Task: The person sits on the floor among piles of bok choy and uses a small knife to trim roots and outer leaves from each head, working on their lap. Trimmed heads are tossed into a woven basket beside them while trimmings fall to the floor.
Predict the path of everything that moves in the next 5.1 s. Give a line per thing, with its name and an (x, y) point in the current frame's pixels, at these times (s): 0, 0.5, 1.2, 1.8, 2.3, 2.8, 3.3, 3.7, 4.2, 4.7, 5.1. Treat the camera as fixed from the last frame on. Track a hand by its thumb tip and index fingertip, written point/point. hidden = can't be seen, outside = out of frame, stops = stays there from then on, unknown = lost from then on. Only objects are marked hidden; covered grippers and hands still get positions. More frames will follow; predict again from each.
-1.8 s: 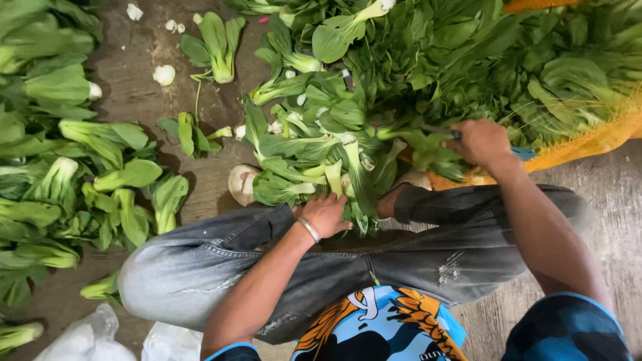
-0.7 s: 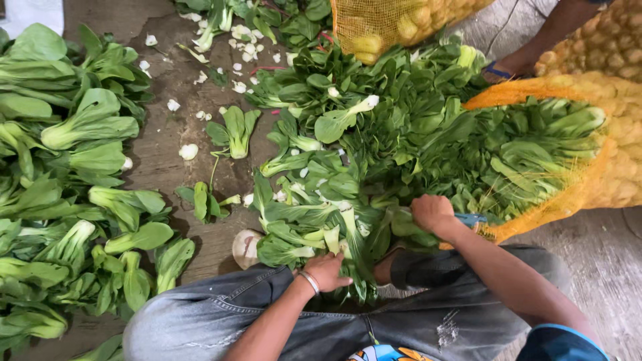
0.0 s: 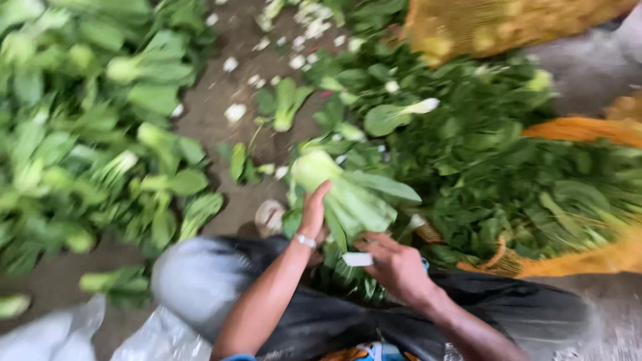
small blue-handled knife: (373, 261) (393, 233) (361, 214) (374, 218) (416, 197) (412, 197) (413, 198) (402, 185) (407, 203) (411, 219) (436, 214)
large bok choy head: (339, 193) (339, 196) (348, 198) (353, 208) (358, 210) (377, 214) (367, 216) (219, 89) hidden hidden hidden
left hand: (327, 183)/(333, 175) (359, 205)/(327, 168) (360, 219)/(339, 174) (360, 232)/(346, 185) (368, 236)/(354, 184) (361, 191)/(337, 165) (371, 205)/(368, 211) (219, 93)/(215, 92) (329, 192)/(347, 186) unknown
right hand: (366, 264)/(358, 243) (395, 244)/(391, 220) (363, 227)/(375, 210) (373, 230)/(382, 215) (400, 211)/(404, 186) (387, 209)/(398, 182) (402, 197)/(398, 197) (392, 193)/(388, 190) (394, 208)/(388, 205) (400, 220)/(401, 215) (423, 206)/(423, 204)

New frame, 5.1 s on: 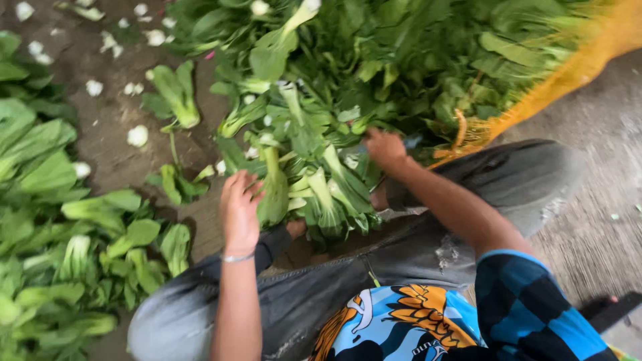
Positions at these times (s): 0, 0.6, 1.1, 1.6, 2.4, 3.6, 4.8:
small blue-handled knife: (386, 146) (359, 137) (293, 221) (282, 235) (365, 165) (389, 104) (339, 162)
small bok choy head: hidden (373, 154) (285, 176) (316, 199) (146, 210) (17, 267) (17, 267)
plump bok choy head: hidden hidden hidden hidden hidden (330, 147) (301, 233)
left hand: (240, 183)/(245, 176) (288, 179)/(275, 170) (265, 193)/(252, 176) (292, 239)/(278, 214) (51, 308)/(57, 249) (292, 178)/(324, 182) (314, 256)/(300, 198)
right hand: (370, 146)/(370, 143) (359, 153)/(359, 146) (294, 233)/(293, 207) (289, 246)/(289, 225) (355, 179)/(362, 169) (381, 130)/(371, 121) (313, 167)/(312, 147)

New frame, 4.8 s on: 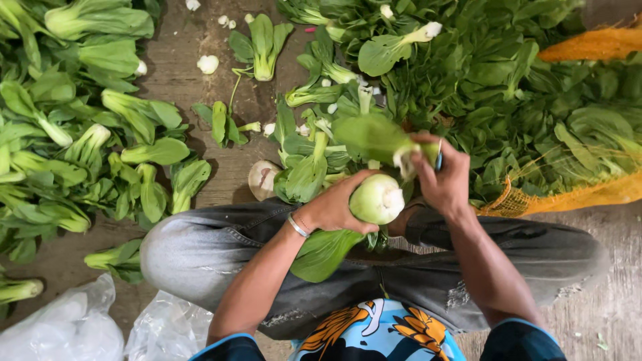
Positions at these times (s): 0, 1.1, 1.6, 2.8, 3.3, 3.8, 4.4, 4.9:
small blue-handled knife: (437, 158) (394, 214) (452, 149) (443, 172) (464, 149) (455, 143) (387, 206) (394, 190)
plump bok choy head: (369, 206) (365, 198) (375, 226) hidden hidden hidden hidden hidden
medium bok choy head: hidden hidden hidden hidden hidden (429, 163) (343, 160) (367, 179)
left hand: (375, 231)/(381, 175) (372, 234)/(376, 175) (371, 257)/(384, 200) (129, 77)/(124, 60) (241, 94)/(245, 94) (296, 99)/(297, 94) (356, 150)/(344, 127) (370, 196)/(371, 152)
right hand: (414, 152)/(415, 136) (398, 227)/(397, 209) (447, 154)/(452, 143) (440, 173)/(435, 165) (460, 161)/(465, 130) (456, 153)/(454, 143) (374, 216)/(379, 195) (390, 201)/(404, 185)

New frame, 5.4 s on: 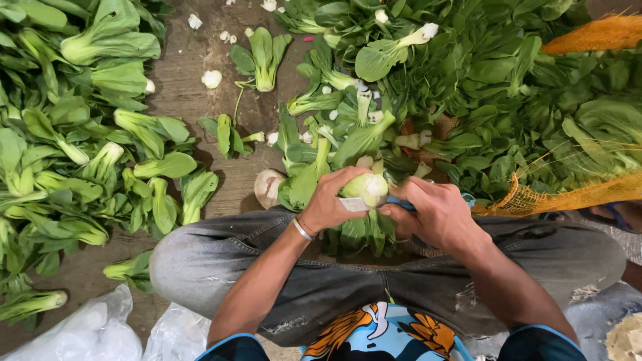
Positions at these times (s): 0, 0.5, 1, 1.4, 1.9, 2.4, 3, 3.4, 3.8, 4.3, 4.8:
small blue-handled knife: (387, 201) (432, 183) (394, 200) (429, 172) (420, 171) (381, 173) (387, 165) (480, 150) (468, 159) (446, 166) (400, 200)
medium bok choy head: (365, 193) (359, 195) (364, 198) (360, 183) (378, 182) hidden hidden hidden hidden hidden hidden
slender bok choy head: hidden hidden hidden hidden hidden hidden hidden hidden hidden (403, 163) (347, 180)
left hand: (368, 209)/(368, 172) (362, 210)/(362, 172) (362, 201)/(363, 176) (374, 199)/(362, 157) (348, 182)/(345, 173) (369, 241)/(370, 220) (358, 245)/(362, 215) (365, 243)/(369, 215) (362, 237)/(365, 211) (378, 181)/(364, 163) (369, 192)/(355, 160)
right hand: (384, 214)/(397, 199) (416, 185)/(426, 178) (389, 214)/(397, 202) (430, 173)/(415, 175) (406, 185)/(420, 156) (375, 187)/(376, 160) (384, 172)/(382, 158) (481, 147)/(477, 129) (466, 145)/(465, 148) (431, 176)/(436, 175) (398, 206)/(408, 189)

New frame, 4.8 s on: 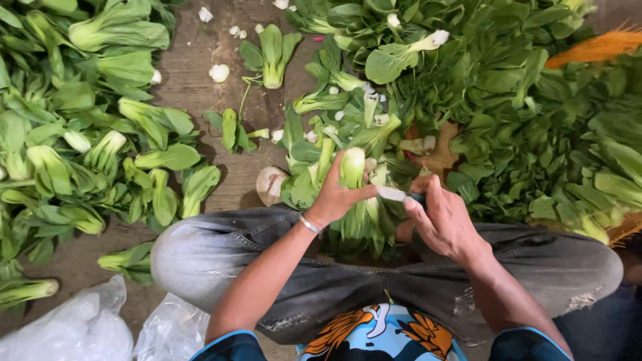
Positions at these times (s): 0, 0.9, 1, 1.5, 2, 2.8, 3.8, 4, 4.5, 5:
small blue-handled knife: (407, 198) (436, 171) (430, 181) (423, 174) (321, 183) (445, 95) (390, 260) (401, 240) (382, 210) (381, 215)
slender bok choy head: (353, 175) (372, 202) (373, 197) (372, 184) hidden hidden hidden hidden hidden hidden
large leafy bok choy head: hidden hidden hidden hidden hidden hidden (338, 161) (340, 170) (358, 192) (359, 202)
left hand: (375, 189)/(362, 155) (385, 219)/(380, 188) (388, 215)/(384, 182) (393, 194)/(374, 167) (352, 270)/(359, 231) (360, 249)/(362, 218) (325, 146)/(314, 128) (361, 181)/(326, 136) (372, 212)/(352, 163) (375, 220)/(352, 177)
right hand: (405, 203)/(416, 186) (429, 176)/(442, 168) (423, 183)/(432, 171) (399, 193)/(414, 165) (316, 201)/(319, 173) (428, 95)/(445, 84) (391, 271)/(388, 246) (416, 257)/(415, 230) (382, 222)/(397, 205) (381, 227)/(397, 210)

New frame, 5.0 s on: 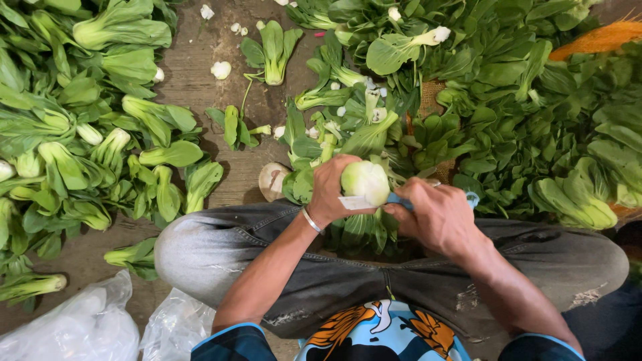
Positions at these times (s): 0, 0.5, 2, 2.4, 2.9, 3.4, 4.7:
small blue-handled knife: (388, 200) (425, 164) (452, 155) (397, 203) (447, 242) (462, 282) hidden
large leafy bok choy head: (365, 187) (369, 204) (381, 171) (374, 219) hidden hidden hidden
left hand: (381, 206)/(358, 160) (382, 229)/(369, 176) (400, 200)/(380, 153) (378, 193)/(382, 196) (115, 85)/(106, 64) (335, 225)/(329, 217) (339, 226)/(330, 222)
right hand: (388, 212)/(405, 194) (425, 170)/(440, 168) (429, 174)/(454, 129) (385, 213)/(388, 205) (430, 242)/(431, 226) (453, 278)/(456, 271) (562, 220)/(561, 208)

